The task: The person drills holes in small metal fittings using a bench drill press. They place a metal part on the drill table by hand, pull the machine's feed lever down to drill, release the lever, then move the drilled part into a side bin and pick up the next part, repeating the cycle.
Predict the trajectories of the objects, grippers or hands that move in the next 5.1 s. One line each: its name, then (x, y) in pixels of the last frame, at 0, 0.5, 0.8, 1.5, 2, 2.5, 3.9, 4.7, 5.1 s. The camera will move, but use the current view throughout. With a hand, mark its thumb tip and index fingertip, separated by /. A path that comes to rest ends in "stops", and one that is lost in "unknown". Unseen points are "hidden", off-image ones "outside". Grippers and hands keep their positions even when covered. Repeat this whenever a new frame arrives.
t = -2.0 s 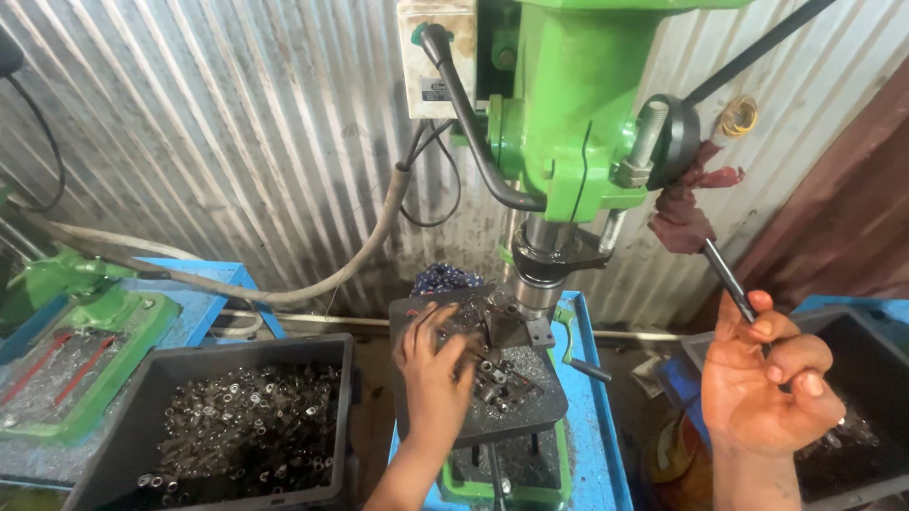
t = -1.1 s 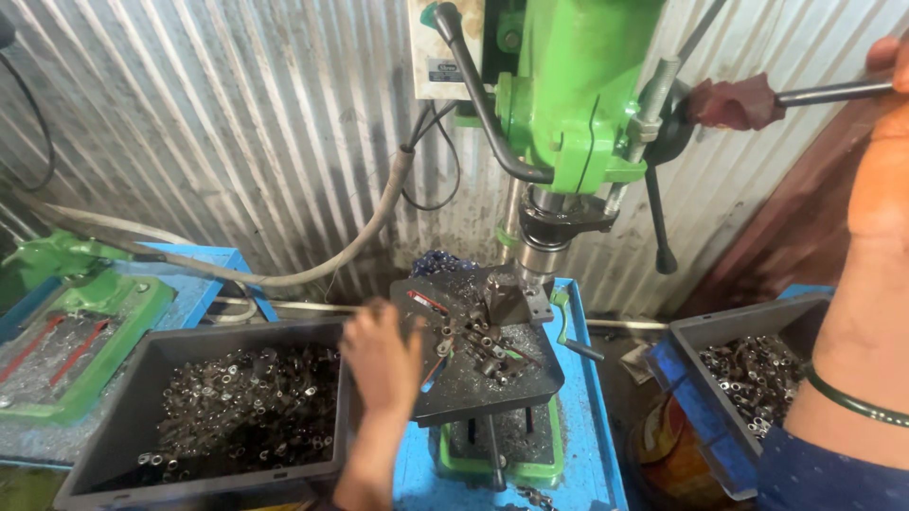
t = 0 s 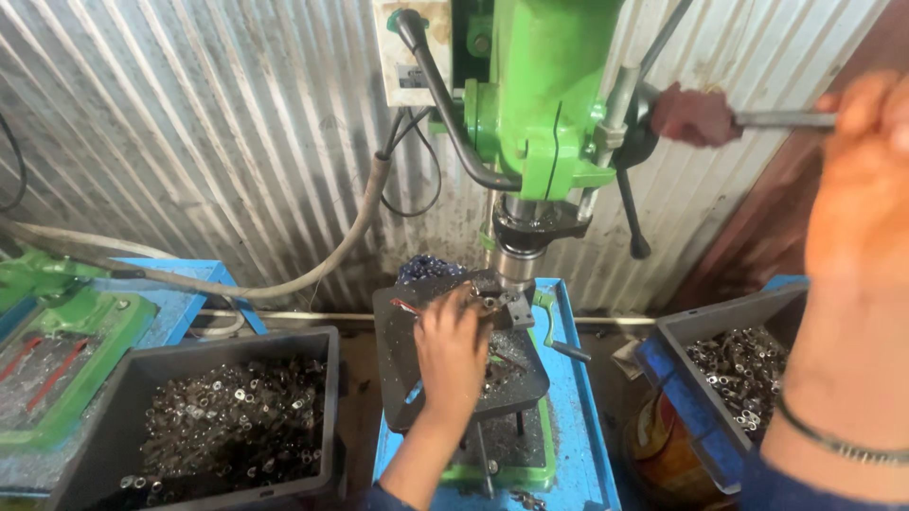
drill press feed lever with red rag: (744, 119) (684, 231) (679, 232) (722, 122) (753, 44) (712, 206) (764, 78) (754, 81) (753, 77)
small metal fitting: (483, 302) (485, 295) (451, 316) (491, 297) (493, 299) (492, 295) hidden hidden hidden
small metal fitting: hidden hidden hidden hidden hidden hidden (460, 345) (485, 298) (489, 295)
left hand: (492, 328)/(477, 304) (510, 361)/(475, 293) (458, 333)/(450, 313) (479, 287)/(474, 302) (492, 309)/(484, 298) (516, 359)/(480, 289) (454, 349)/(452, 328) (486, 302)/(477, 290) (490, 307)/(477, 295)
right hand: (891, 146)/(845, 152) (761, 348)/(740, 359) (756, 349)/(738, 353) unknown

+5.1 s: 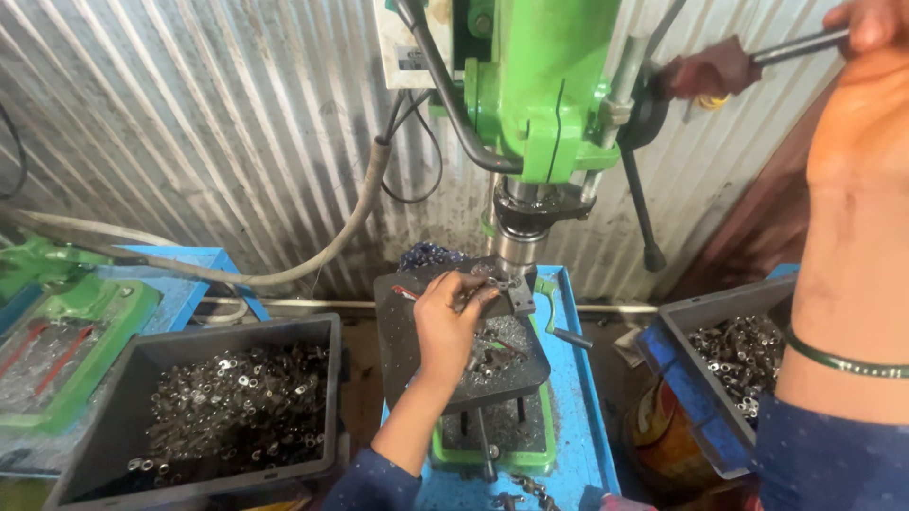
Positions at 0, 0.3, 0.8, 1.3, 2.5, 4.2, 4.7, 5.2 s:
drill press feed lever with red rag: (763, 58) (761, 44) (689, 215) (685, 218) (755, 38) (761, 97) (759, 80) (757, 81)
left hand: (491, 294)/(478, 283) (495, 294)/(483, 282) (496, 329)/(481, 284) (488, 325)/(468, 277) (483, 302)/(473, 288) (477, 296)/(464, 283) (448, 307)/(439, 292) (464, 308)/(451, 297)
right hand: outside/(868, 74) outside/(867, 68) (827, 330)/(750, 347) (810, 327)/(748, 342) outside/(886, 24) outside/(878, 129) outside/(874, 67) unknown

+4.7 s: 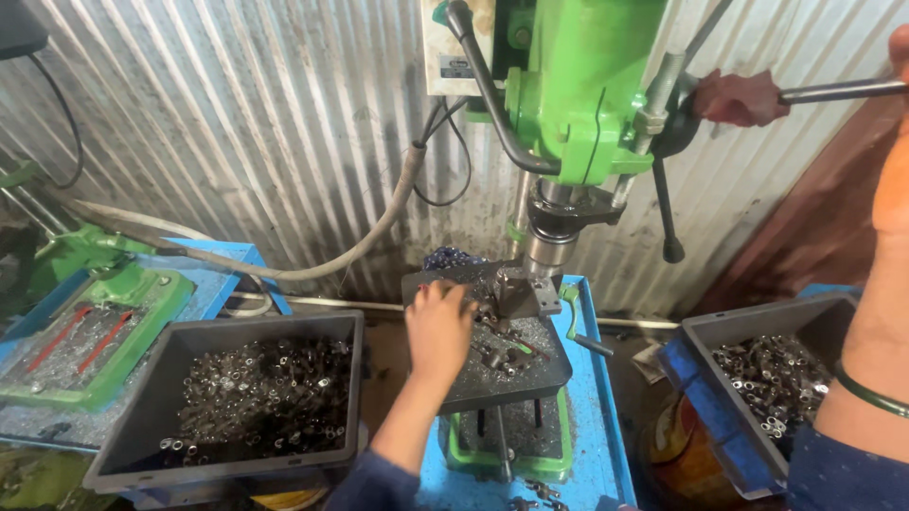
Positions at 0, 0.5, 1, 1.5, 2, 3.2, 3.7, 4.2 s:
drill press feed lever with red rag: (791, 95) (788, 97) (786, 98) (792, 101) (718, 224) (790, 56) hidden hidden
small metal fitting: (470, 305) (477, 298) (507, 287) (523, 283) (518, 285) (506, 291) (515, 288) (521, 287)
left hand: (471, 308)/(462, 293) (486, 310)/(474, 298) (510, 300)/(506, 278) (517, 302)/(509, 280) (527, 346)/(506, 280) (502, 296)/(495, 289) (505, 303)/(501, 292) (522, 321)/(508, 278)

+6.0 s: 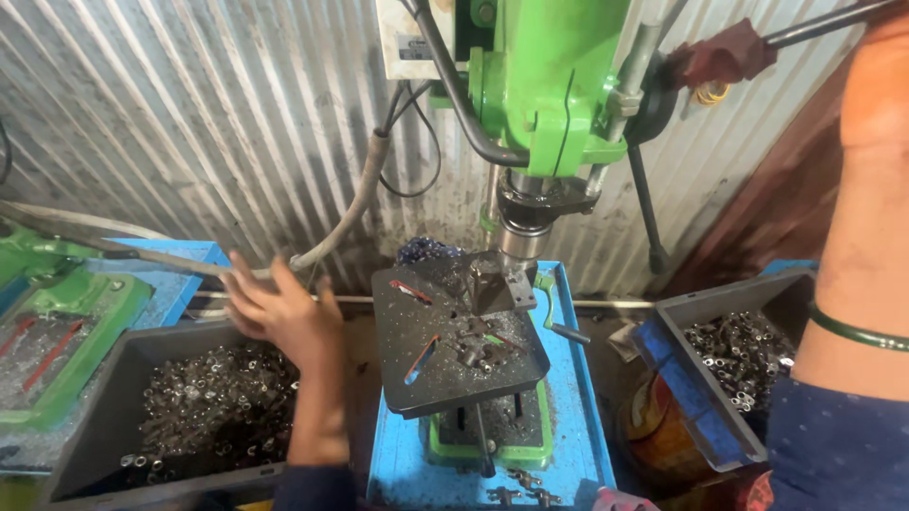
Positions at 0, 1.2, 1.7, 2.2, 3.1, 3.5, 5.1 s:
drill press feed lever with red rag: hidden (765, 54) (696, 210) (683, 211) (758, 72) (726, 174) hidden
small metal fitting: hidden (491, 285) (486, 281) (449, 299) (485, 287) (493, 281) hidden
left hand: (342, 278)/(312, 261) (497, 298)/(476, 283) (492, 325)/(471, 276) (464, 300)/(452, 287) (480, 304)/(472, 294) (499, 332)/(481, 276) (467, 367)/(469, 351)

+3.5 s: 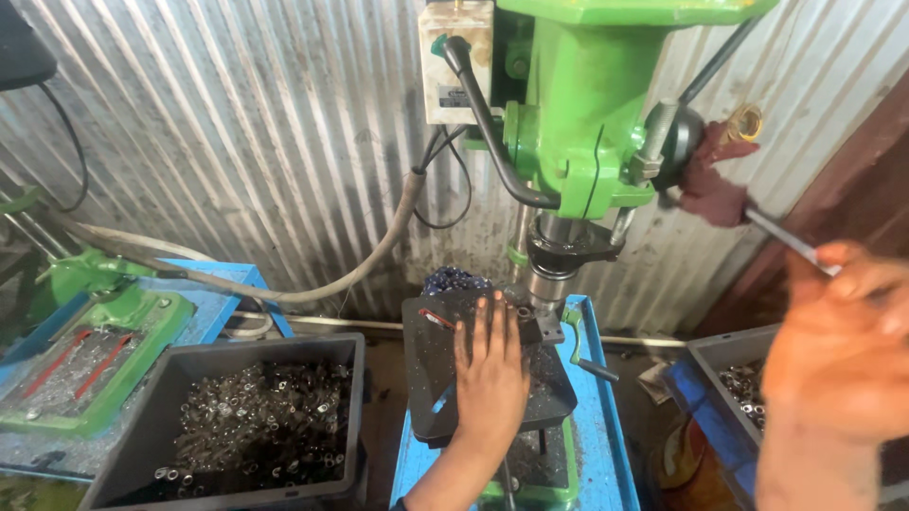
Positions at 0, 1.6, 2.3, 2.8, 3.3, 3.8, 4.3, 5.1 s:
drill press feed lever with red rag: (754, 216) hidden (789, 131) (790, 133) (714, 250) (722, 248) (785, 109) (780, 112)
small metal fitting: hidden (497, 383) (511, 311) (519, 317) (516, 310) (470, 321) (512, 316) (509, 316)
left hand: (524, 363)/(507, 307) (491, 397)/(494, 381) (517, 319)/(504, 300) (524, 333)/(510, 319) (531, 358)/(500, 299) (480, 321)/(471, 319) (502, 315)/(499, 322) (507, 331)/(501, 317)

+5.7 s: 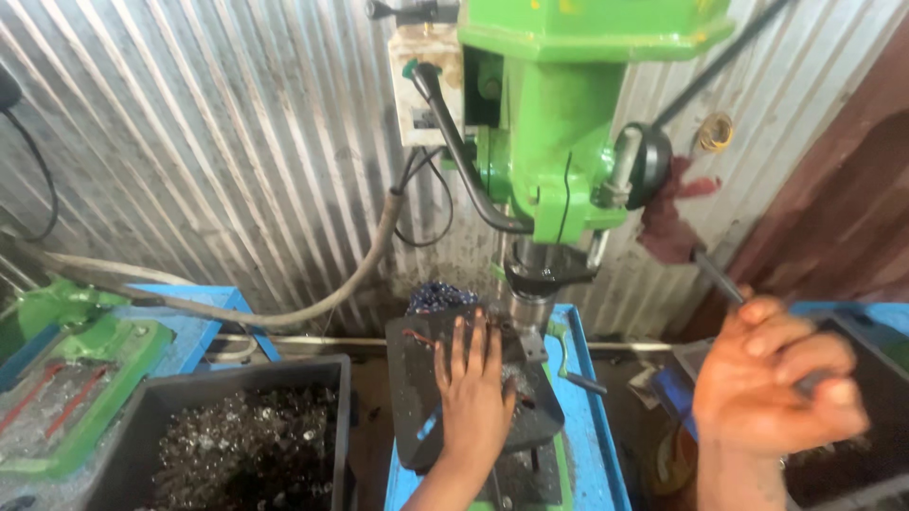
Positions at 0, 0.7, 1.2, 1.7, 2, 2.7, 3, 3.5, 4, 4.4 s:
drill press feed lever with red rag: (703, 261) (725, 225) (749, 170) (741, 178) (736, 181) (736, 182) (737, 182) (737, 179) (737, 179) (725, 219)
small metal fitting: hidden (503, 395) (503, 395) (504, 403) (472, 366) (489, 337) (496, 330) (488, 332) (491, 331) (496, 334)
left hand: (512, 382)/(492, 326) (495, 347)/(490, 331) (405, 358)/(382, 335) (514, 424)/(511, 396) (496, 374)/(483, 350) (498, 351)/(475, 340) (498, 349)/(476, 337) (503, 347)/(483, 333) (500, 348)/(484, 340) (508, 351)/(483, 344)
right hand: (842, 379)/(776, 380) (896, 333)/(830, 344) outside/(898, 236) outside/(886, 272) outside/(880, 276) outside/(878, 268) outside/(873, 263) outside/(871, 256) outside/(870, 248) (875, 332)/(830, 332)

